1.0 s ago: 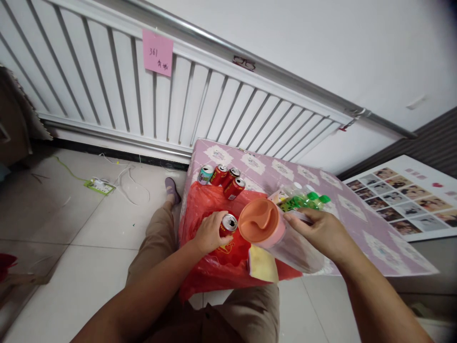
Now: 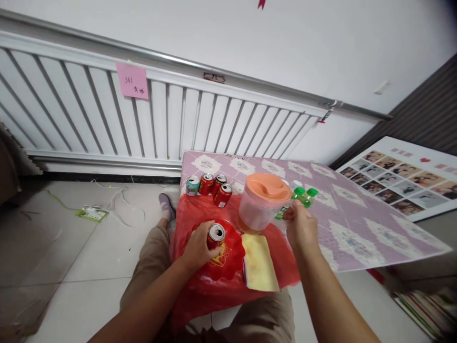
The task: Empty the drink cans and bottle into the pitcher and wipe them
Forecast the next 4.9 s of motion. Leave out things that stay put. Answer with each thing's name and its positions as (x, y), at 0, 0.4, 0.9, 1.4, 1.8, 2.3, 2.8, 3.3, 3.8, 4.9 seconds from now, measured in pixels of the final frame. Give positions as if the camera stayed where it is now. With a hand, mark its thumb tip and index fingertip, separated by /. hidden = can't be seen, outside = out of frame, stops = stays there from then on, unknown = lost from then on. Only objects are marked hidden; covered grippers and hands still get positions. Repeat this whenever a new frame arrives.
clear pitcher with orange lid: (256, 215) (254, 202) stops
yellow cloth: (260, 263) (260, 263) (260, 263) (256, 259) (258, 257) (275, 267) (231, 231) (234, 240) (235, 245) (226, 256)

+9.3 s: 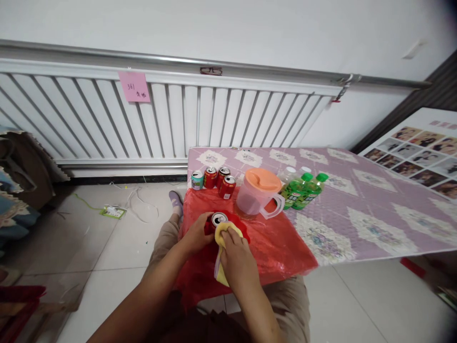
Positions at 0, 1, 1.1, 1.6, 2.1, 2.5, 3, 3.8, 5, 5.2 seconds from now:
red can with gold lettering: (216, 224) (216, 222) (218, 222) (222, 224) (222, 217) (220, 221) (226, 228) (224, 225) (224, 224) (221, 221)
yellow cloth: (225, 247) (250, 248) (249, 244) (240, 238) (236, 261) (243, 250) (240, 253) (240, 245) (241, 244) (238, 241)
left hand: (217, 234)/(215, 214) (218, 233)/(216, 209) (220, 233)/(217, 208) (225, 236)/(223, 209) (227, 225)/(214, 200) (226, 231)/(215, 202) (234, 242)/(220, 207) (230, 238)/(221, 210) stops
right hand: (226, 247)/(221, 231) (257, 240)/(256, 226) (256, 238)/(255, 222) (242, 235)/(247, 218) (243, 236)/(230, 231) (251, 237)/(248, 222) (244, 240)/(242, 226) (240, 243)/(246, 223) (242, 240)/(247, 222) (238, 243)/(241, 222)

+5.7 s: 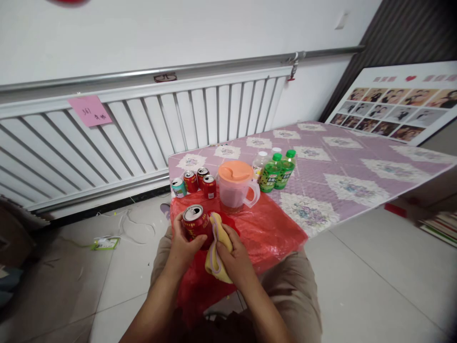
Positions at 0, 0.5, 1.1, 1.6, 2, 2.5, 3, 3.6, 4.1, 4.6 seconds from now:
red can with gold lettering: (198, 223) (203, 227) (194, 220) (196, 221) (185, 219) (197, 224) (219, 230) (247, 236) (305, 204) (298, 189)
yellow cloth: (219, 250) (223, 248) (214, 243) (212, 263) (217, 272) (256, 239) (258, 232) (260, 238) stops
left hand: (206, 233)/(188, 211) (200, 233)/(196, 211) (203, 228)/(193, 210) (197, 227)/(186, 209) (189, 222)/(176, 206) (198, 227)/(187, 210) (222, 236)/(210, 215) (244, 249)/(228, 215) (196, 237)/(187, 225) (193, 235)/(184, 226)
right hand: (219, 242)/(219, 224) (221, 239)/(220, 222) (215, 247)/(210, 227) (214, 240)/(208, 229) (221, 253)/(212, 239) (256, 236)/(252, 221) (247, 242)/(246, 221) (246, 257)/(244, 224) (293, 209)/(302, 204) (291, 195)/(302, 189)

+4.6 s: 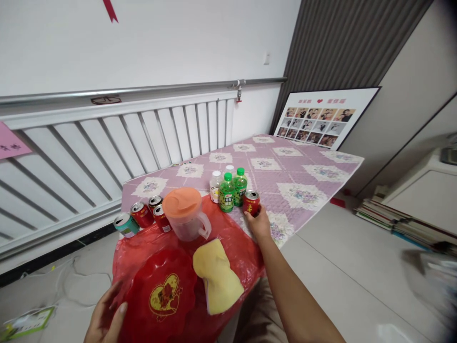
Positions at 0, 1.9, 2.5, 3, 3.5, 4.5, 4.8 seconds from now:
left hand: (126, 298)/(120, 282) (138, 293)/(131, 279) (134, 293)/(131, 279) (134, 295)/(132, 279) stops
right hand: (246, 212)/(256, 203) (245, 210)/(262, 199) (250, 218)/(267, 207) (247, 233)/(252, 222) (235, 247)/(234, 239) stops

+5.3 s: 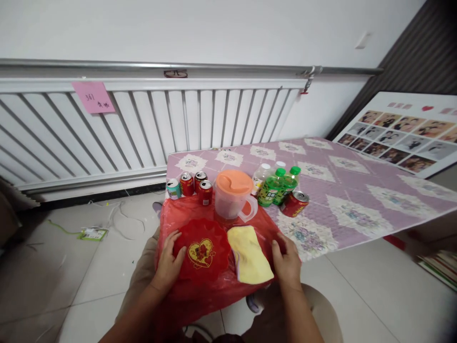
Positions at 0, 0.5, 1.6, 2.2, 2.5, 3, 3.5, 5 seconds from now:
yellow cloth: (249, 254) (249, 254) (249, 254) (249, 254) (249, 254) (245, 245) (247, 245) (246, 255)
red scalloped bowl with gold heart: (201, 252) (202, 251) (199, 239) (197, 236) (196, 237) (197, 237) (198, 237) (201, 238)
left hand: (182, 245)/(181, 234) (182, 246)/(181, 234) (169, 245)/(166, 229) (171, 246)/(168, 229) (173, 245)/(169, 230) (175, 246)/(171, 230) (175, 246)/(172, 230) (163, 233)/(161, 223)
right hand: (274, 241)/(275, 234) (225, 277)/(221, 260) (210, 265)/(206, 263) (207, 258)/(203, 257) (208, 259)/(203, 251) (234, 259)/(234, 251) (242, 262)/(236, 253) (252, 226)/(252, 221)

